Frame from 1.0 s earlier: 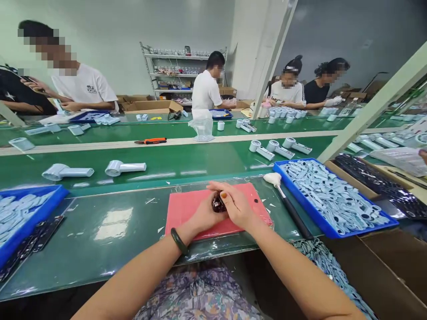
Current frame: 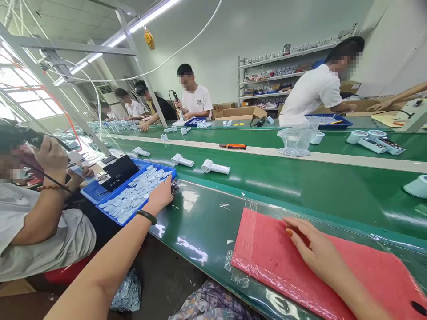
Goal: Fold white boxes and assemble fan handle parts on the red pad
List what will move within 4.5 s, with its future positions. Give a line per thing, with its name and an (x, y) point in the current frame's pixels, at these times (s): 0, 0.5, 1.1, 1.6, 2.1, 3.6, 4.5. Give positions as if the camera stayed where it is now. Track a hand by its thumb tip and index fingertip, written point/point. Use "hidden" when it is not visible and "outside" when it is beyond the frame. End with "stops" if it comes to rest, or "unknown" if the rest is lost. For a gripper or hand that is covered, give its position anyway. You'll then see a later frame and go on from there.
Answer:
bunch of glossy black panels: (173, 188) (182, 182) (179, 190) stops
left hand: (171, 196)/(170, 178) (172, 191)/(173, 186) (181, 175)/(177, 173) (166, 188)/(165, 191) (167, 200)/(173, 192) (151, 197)/(152, 197) (168, 188)/(170, 188)
right hand: (289, 229)/(280, 221) (289, 237)/(277, 230) (289, 236)/(277, 231) (289, 239)/(277, 234) (290, 239)/(276, 234) (291, 244)/(279, 236) (289, 241)/(277, 236)

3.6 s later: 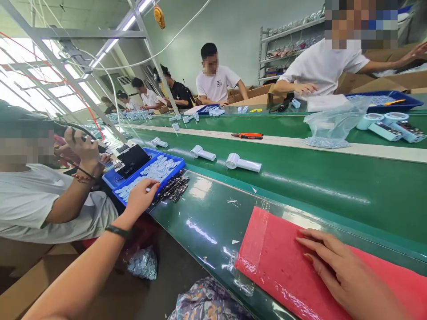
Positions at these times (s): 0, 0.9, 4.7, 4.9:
light blue handheld fan body: (243, 163) (243, 163) hidden (338, 255)
left hand: (158, 187)/(160, 186) (174, 179)/(177, 178) unknown

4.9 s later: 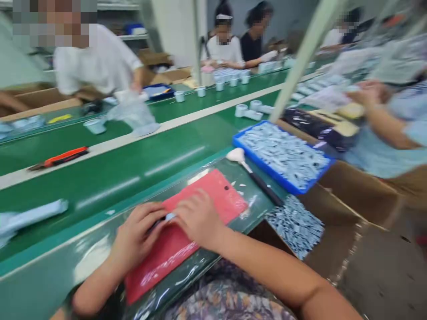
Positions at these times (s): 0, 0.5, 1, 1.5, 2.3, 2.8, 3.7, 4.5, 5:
mallet with white wrapped head: (254, 175) (254, 175) (254, 175) (254, 175) (254, 175) (254, 175) (197, 202) (237, 171) (247, 176)
light blue handheld fan body: (163, 219) (167, 244) (168, 240) (168, 247) (163, 249) (174, 240) (156, 209) (151, 197) (143, 180)
light blue handheld fan body: (27, 219) (27, 219) (27, 219) (27, 219) (27, 219) (27, 219) (27, 219) (27, 219) (41, 214)
left hand: (161, 225)/(169, 217) (165, 250)/(172, 236) (166, 246)/(173, 235) (164, 248)/(174, 234) (163, 249)/(169, 234) (163, 244)/(169, 231) (159, 210)/(157, 210) (151, 201)/(153, 197) unknown
right hand: (166, 222)/(171, 221) (181, 246)/(167, 232) (180, 239)/(168, 229) (179, 242)/(167, 229) (177, 244)/(167, 231) (181, 229)/(172, 213) (210, 228)/(200, 209) (248, 186)/(243, 176) (273, 145)/(269, 140)

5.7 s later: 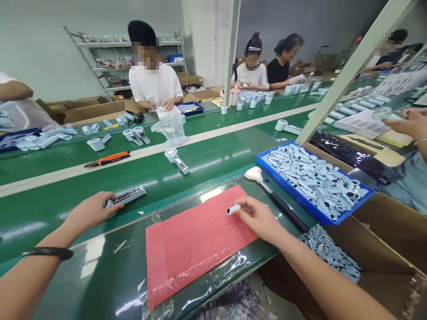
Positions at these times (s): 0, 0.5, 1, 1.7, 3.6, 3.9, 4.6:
light blue handheld fan body: (122, 198) (188, 229) (182, 230) (187, 246) (146, 171) stops
light blue handheld fan body: outside outside outside outside hidden hidden (183, 229)
small light blue handle cover: (234, 209) (207, 221) (194, 226) (191, 242) (147, 170) stops
small light blue handle cover: hidden hidden hidden hidden (234, 204) (230, 207) (193, 221)
left hand: (119, 197)/(113, 201) (187, 233)/(186, 226) (184, 226)/(189, 226) (186, 248)/(191, 241) unknown
right hand: (242, 206)/(237, 203) (217, 226)/(212, 225) (197, 225)/(197, 228) (196, 246)/(186, 233) (237, 197)/(232, 198) (230, 211)/(227, 210) (197, 222)/(191, 219)

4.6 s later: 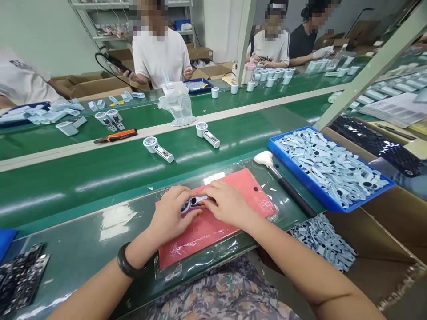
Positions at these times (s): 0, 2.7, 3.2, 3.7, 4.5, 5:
light blue handheld fan body: (191, 204) (143, 155) stops
light blue handheld fan body: hidden outside (22, 215) (153, 199) (183, 219) (198, 228)
small light blue handle cover: (198, 200) (143, 154) stops
small light blue handle cover: hidden hidden (239, 175) (232, 195) (193, 215) (202, 225)
left hand: (199, 206)/(198, 197) outside unknown

